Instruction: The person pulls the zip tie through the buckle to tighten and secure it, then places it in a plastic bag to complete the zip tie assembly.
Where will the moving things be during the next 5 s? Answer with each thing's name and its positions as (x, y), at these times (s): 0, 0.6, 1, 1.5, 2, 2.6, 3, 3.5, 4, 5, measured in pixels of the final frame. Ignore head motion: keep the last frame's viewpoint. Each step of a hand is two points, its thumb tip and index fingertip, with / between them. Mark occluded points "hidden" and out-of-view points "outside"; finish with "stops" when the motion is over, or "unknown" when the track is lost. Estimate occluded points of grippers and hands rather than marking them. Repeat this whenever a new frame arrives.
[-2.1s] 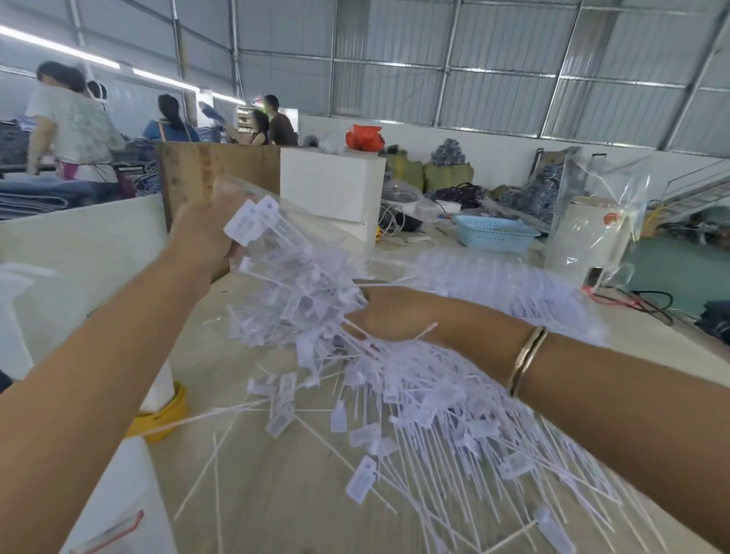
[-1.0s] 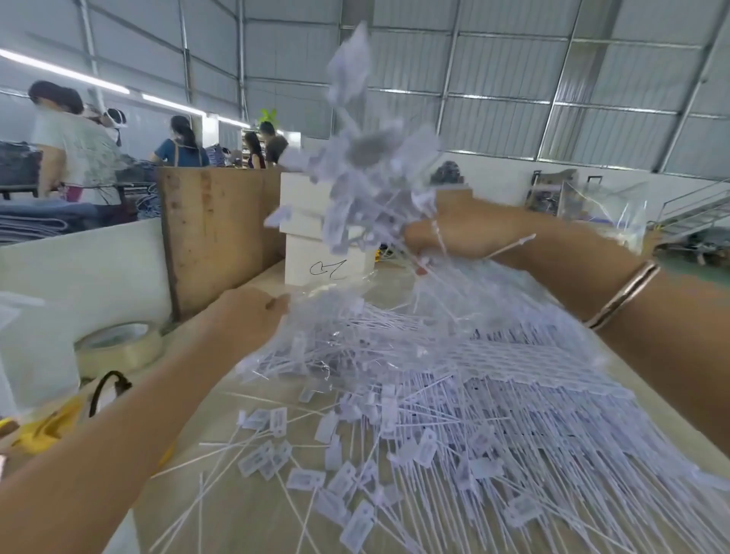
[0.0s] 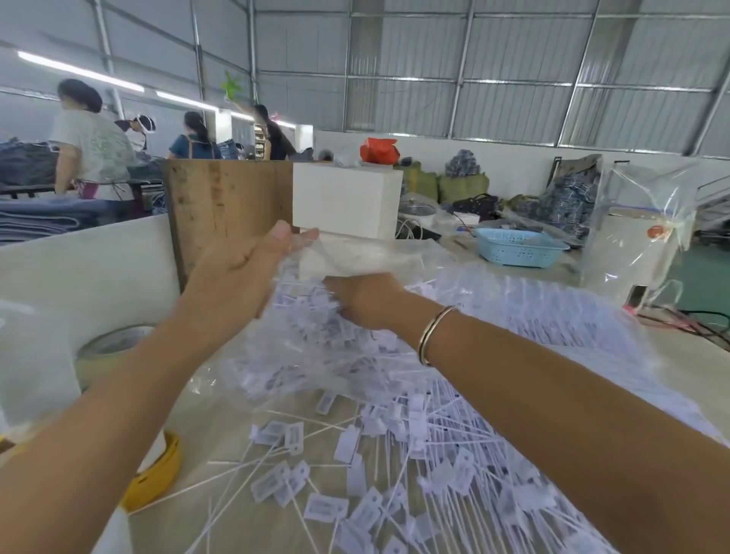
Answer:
clear plastic bag: (319, 326) (333, 320) (352, 344) (355, 326) (352, 328) (352, 332) (346, 332) (335, 338) (343, 361) (308, 340)
bunch of white zip ties: (416, 480) (416, 480) (416, 480) (416, 480) (457, 492) (444, 510) (432, 462) (513, 356) (479, 259) (331, 313)
left hand: (280, 206)/(303, 223) (245, 207)/(282, 236) (294, 390)/(266, 327) (295, 289)/(308, 310) (303, 291)/(316, 308) (309, 296)/(321, 311) (323, 293)/(306, 315) (293, 251)/(305, 258) (314, 271)/(334, 316) (260, 224)/(283, 274)
right hand: (343, 299)/(336, 284) (378, 250)/(356, 275) (437, 361)/(435, 358) (500, 475)/(518, 418) (498, 446)/(501, 431) outside/(403, 443) (454, 511)/(433, 426) (521, 395)/(497, 369) (458, 321)/(462, 291) (348, 285)/(359, 281)

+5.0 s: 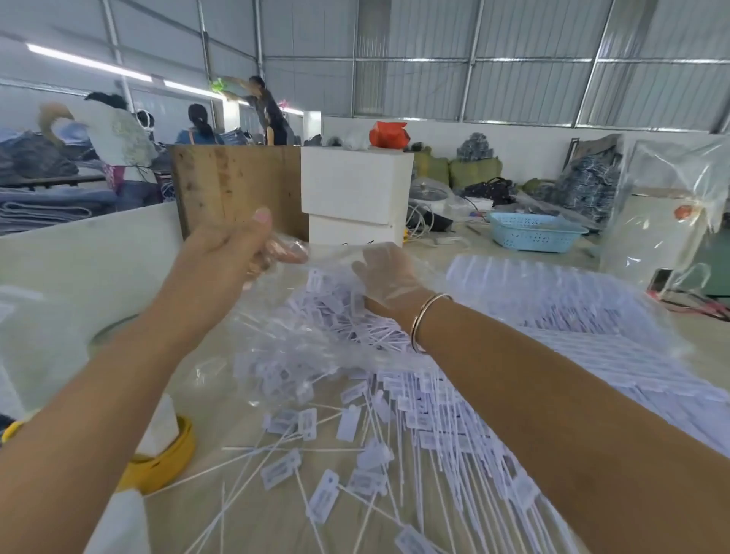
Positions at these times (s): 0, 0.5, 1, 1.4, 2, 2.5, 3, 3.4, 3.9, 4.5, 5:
clear plastic bag: (319, 326) (347, 330) (351, 343) (349, 336) (341, 341) (331, 333) (323, 339) (325, 326) (309, 310) (316, 339) (336, 338)
small bunch of white zip ties: (306, 455) (306, 455) (292, 481) (327, 473) (319, 473) (330, 414) (411, 187) (366, 206) hidden hidden hidden
few white zip ties: hidden hidden hidden hidden hidden hidden (368, 452) (368, 452) (368, 452) (368, 452) (362, 467)
left hand: (267, 206)/(292, 258) (291, 214)/(321, 256) (277, 279)/(289, 320) (268, 296)/(265, 342) (280, 285)/(286, 333) (258, 261)/(272, 311) (247, 251)/(266, 299) (238, 220)/(290, 229) (240, 154)/(306, 202) (294, 282)/(301, 276) (285, 280)/(292, 261)
right hand: (359, 271)/(370, 267) (325, 403)/(312, 404) (269, 450)/(240, 423) (328, 443)/(308, 438) (349, 499)/(277, 419) (326, 404)/(324, 416) (396, 185)/(387, 172) (357, 184)/(335, 188) (363, 267)/(360, 255) (402, 375)/(413, 387) (354, 456)/(349, 438)

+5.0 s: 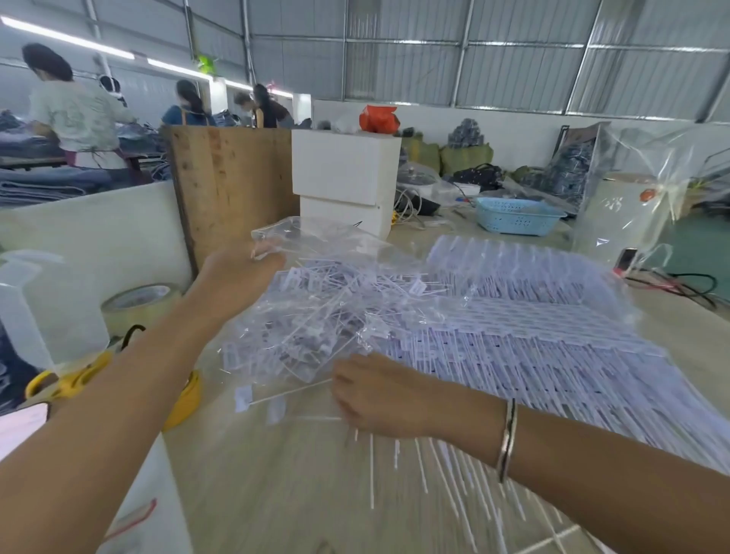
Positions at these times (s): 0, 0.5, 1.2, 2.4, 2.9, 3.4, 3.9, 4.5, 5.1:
clear plastic bag: (325, 303) (322, 304) (321, 300) (287, 281) (332, 303) (348, 314) (353, 317) (357, 314) (336, 305)
few white zip ties: (348, 414) (334, 392) (340, 423) (326, 273) hidden hidden hidden hidden hidden
pair of white zip ties: (483, 421) (483, 421) (483, 421) (483, 421) (483, 421) (490, 429) (484, 524) (460, 549) (454, 289)
left hand: (279, 250)/(285, 233) (278, 247)/(284, 231) (280, 242)/(287, 228) (181, 116)/(229, 115) (314, 228)/(334, 247) (354, 290)/(370, 315) (349, 288)/(367, 313) (335, 267)/(360, 286) (268, 198)/(310, 212)
right hand: (341, 400)/(337, 387) (336, 381)/(331, 377) (349, 437)/(333, 399) (339, 274)/(318, 259) (404, 298)/(399, 288) (503, 423)/(525, 424) (496, 539)/(469, 511) (461, 529)/(453, 503) (447, 281)/(467, 298)

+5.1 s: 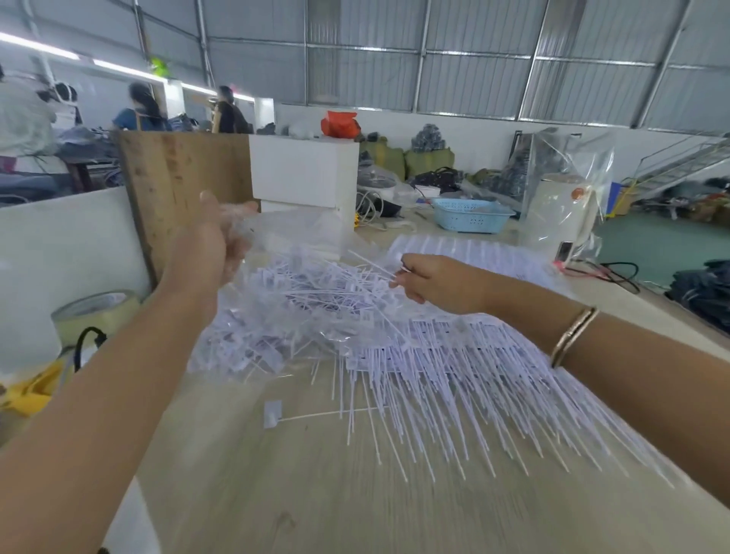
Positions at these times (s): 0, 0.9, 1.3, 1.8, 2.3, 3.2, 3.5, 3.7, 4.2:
clear plastic bag: (291, 299) (259, 282) (288, 310) (295, 308) (296, 307) (295, 258) (297, 270) (290, 232) (281, 310)
left hand: (220, 200)/(262, 213) (125, 122)/(166, 108) (296, 250)/(270, 261) (246, 305)/(209, 298) (296, 287)/(263, 302) (179, 202)/(179, 180) (211, 220)/(224, 200) (191, 183)/(194, 155) (270, 245)/(264, 250)
right hand: (392, 273)/(409, 286) (259, 285)/(255, 270) (361, 257)/(365, 259) (373, 281)/(399, 297) (352, 261)/(351, 276) (453, 190)/(443, 184) (398, 184)/(396, 204) (394, 161)/(393, 176) (329, 296)/(354, 283)

